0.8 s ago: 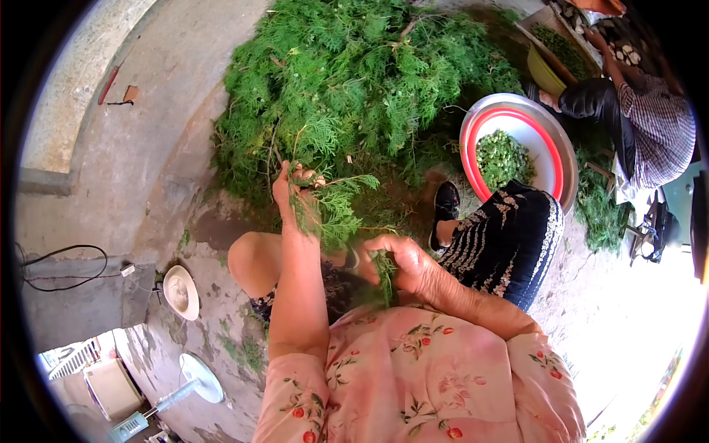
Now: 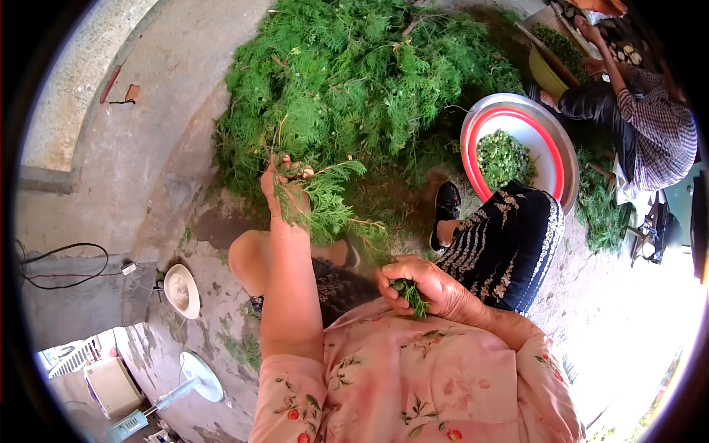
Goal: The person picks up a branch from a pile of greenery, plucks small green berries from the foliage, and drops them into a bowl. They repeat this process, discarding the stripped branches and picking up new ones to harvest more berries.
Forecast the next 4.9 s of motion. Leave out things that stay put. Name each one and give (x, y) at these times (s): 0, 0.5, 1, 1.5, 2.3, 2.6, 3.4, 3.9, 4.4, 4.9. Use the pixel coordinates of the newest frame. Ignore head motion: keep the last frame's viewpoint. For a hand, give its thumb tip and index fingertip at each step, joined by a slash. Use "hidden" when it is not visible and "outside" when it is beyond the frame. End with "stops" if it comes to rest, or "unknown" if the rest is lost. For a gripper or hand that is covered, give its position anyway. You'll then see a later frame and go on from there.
leafy cypress branch: (321, 197) (321, 193) (320, 184) (279, 177) (340, 183) (342, 188) (355, 194) (328, 189) (360, 186) (390, 191)
small green cypress sprig: (409, 295) (421, 288) (428, 278) (504, 195) hidden hidden hidden hidden hidden hidden
left hand: (270, 156)/(284, 160) (269, 148)/(280, 153) (268, 144)/(275, 149) (215, 171)/(229, 172) (278, 162)/(292, 164) (284, 162)/(304, 162) (297, 157)/(312, 162) (264, 168)/(278, 175) (305, 153)/(322, 159) (351, 156)/(362, 161)
right hand: (388, 270)/(393, 288) (402, 266)/(403, 278) (418, 267)/(413, 275) (509, 177)/(502, 182) (440, 177)/(448, 148) (402, 202)/(405, 166) (374, 229)/(373, 237) (455, 198)/(452, 201) (399, 197)/(412, 162) (405, 190)/(401, 184)

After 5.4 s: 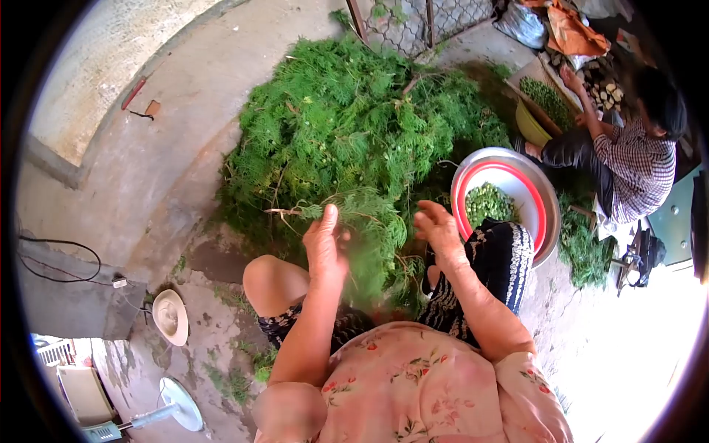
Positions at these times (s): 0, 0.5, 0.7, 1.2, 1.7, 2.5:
leafy cypress branch: (361, 227) (355, 188) (357, 162) (333, 129) (329, 129) (325, 151)
left hand: (333, 205)/(336, 215) (328, 158)/(317, 196) (331, 132)/(318, 167) (309, 113)/(315, 123) (298, 109)/(306, 117) (282, 124)/(294, 128)
right hand: (416, 216)/(416, 207) (385, 198)/(382, 187) (389, 164)/(384, 166) (344, 147)/(341, 161) (371, 128)/(363, 138) (442, 131)/(445, 135)

